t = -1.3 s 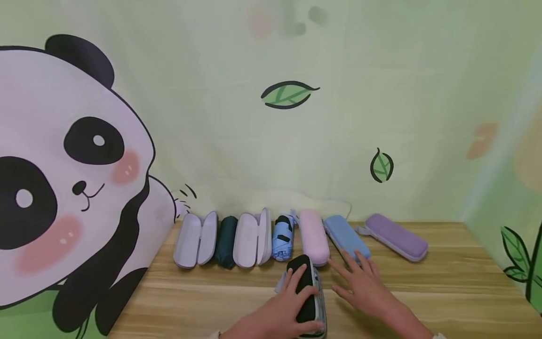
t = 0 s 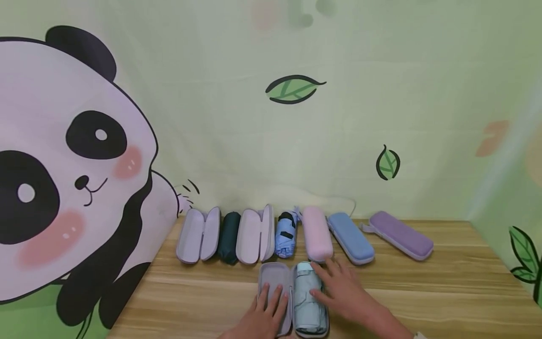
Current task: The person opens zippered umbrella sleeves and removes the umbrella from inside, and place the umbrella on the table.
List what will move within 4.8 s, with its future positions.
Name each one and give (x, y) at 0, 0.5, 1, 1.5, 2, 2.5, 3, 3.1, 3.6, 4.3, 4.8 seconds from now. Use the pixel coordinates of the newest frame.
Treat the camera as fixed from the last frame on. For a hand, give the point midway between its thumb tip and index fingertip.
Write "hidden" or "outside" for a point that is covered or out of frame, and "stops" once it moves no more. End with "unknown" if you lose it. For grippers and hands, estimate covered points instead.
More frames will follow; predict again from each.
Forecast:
black zippered umbrella case with grey lining: (293, 299) (292, 301) (292, 298) (293, 300) (294, 299) (294, 298) (294, 299) (295, 300) (302, 300) (270, 303) (223, 305)
pale grey-blue folded umbrella: (309, 298) (309, 299) (308, 297) (312, 298) (348, 297) (349, 303) (350, 303) (351, 303) (350, 303) (319, 306) (273, 306)
left hand: (287, 304) (288, 303) (287, 303) (287, 306) (287, 305) (288, 304) (333, 287) (343, 289) (354, 301) (324, 305) (279, 305)
right hand: (305, 268) (297, 274) (293, 274) (298, 274) (329, 274) (332, 274) (356, 254) (358, 254) (360, 257) (355, 260) (353, 261)

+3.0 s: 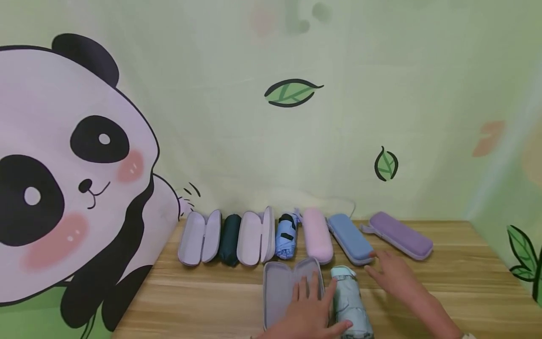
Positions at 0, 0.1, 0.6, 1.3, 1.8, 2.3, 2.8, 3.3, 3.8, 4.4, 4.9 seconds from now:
black zippered umbrella case with grey lining: (295, 299) (295, 299) (302, 300) (271, 303) (224, 306) (177, 303) (165, 288) (156, 292) stops
pale grey-blue folded umbrella: (351, 303) (351, 303) (351, 303) (320, 306) (274, 307) (226, 302) (211, 288) stops
left hand: (333, 287) (344, 289) (354, 301) (325, 305) (280, 306) (235, 300) (219, 285) (237, 263) (305, 240) (321, 225) (319, 235)
right hand: (356, 254) (358, 254) (360, 257) (355, 260) (353, 261) (351, 263) (349, 262) (348, 260) (347, 262) (343, 264) (338, 265)

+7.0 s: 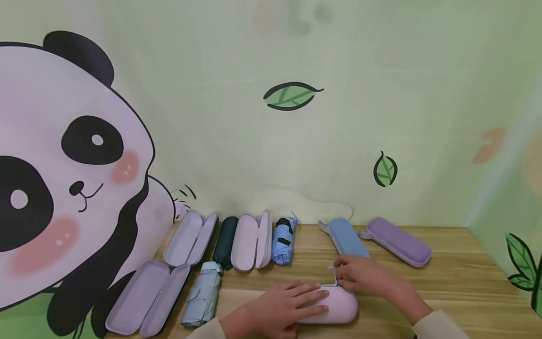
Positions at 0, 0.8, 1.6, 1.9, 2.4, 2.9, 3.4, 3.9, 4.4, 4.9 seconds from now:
pink zippered umbrella case: (317, 305) (315, 301) (311, 293) (311, 290) (316, 283) (319, 281) (319, 305) (318, 304) (311, 291) (311, 290)
left hand: (309, 305) (311, 299) (309, 283) (308, 277) (312, 270) (316, 270) (317, 298) (319, 293) (313, 277) (313, 276)
right hand: (330, 275) (343, 275) (339, 281) (334, 280) (325, 282) (323, 287) (327, 284) (332, 289) (347, 290) (347, 301)

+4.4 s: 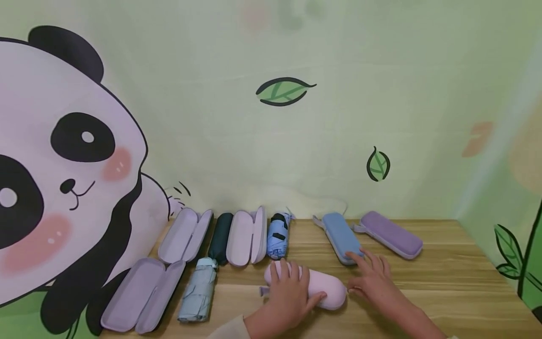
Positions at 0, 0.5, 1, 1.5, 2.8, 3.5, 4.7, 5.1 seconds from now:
left hand: (308, 271) (308, 270) (308, 269) (308, 269) (302, 283) (310, 285) (310, 271) (313, 257)
right hand: (341, 283) (341, 294) (336, 299) (337, 299) (332, 280) (322, 275) (321, 269) (331, 251)

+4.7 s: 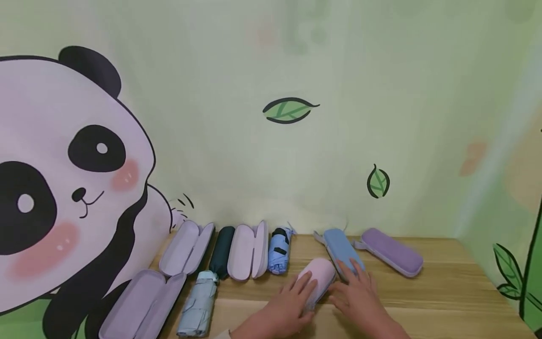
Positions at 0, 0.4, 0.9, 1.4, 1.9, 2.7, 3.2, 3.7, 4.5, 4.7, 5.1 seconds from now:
pink zippered umbrella case: (308, 290) (312, 292) (317, 306) (321, 307) (319, 306) (312, 304) (306, 306) (306, 308) (303, 305) (301, 306) (299, 310)
left hand: (311, 286) (314, 271) (323, 298) (327, 311) (329, 324) (302, 304) (293, 312) (301, 311) (297, 303) (294, 307) (294, 310)
right hand: (323, 284) (332, 265) (340, 259) (340, 267) (334, 268) (330, 269) (324, 269) (312, 276) (304, 285) (302, 289) (301, 289)

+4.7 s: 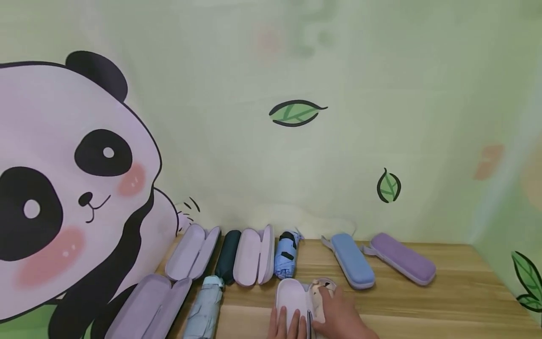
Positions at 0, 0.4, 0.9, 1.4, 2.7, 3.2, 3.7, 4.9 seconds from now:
pink zippered umbrella case: (308, 314) (307, 317) (296, 315) (294, 308) (298, 310) (301, 311) (295, 311) (242, 321)
beige patterned folded umbrella: (325, 314) (323, 317) (325, 313) (347, 299) (346, 309) (348, 312) (344, 313) (292, 328)
left hand: (302, 314) (301, 317) (293, 316) (290, 319) (340, 300) (343, 313) (338, 317) (290, 321)
right hand: (309, 296) (308, 296) (311, 284) (328, 270) (349, 262) (356, 266) (359, 272) (356, 273)

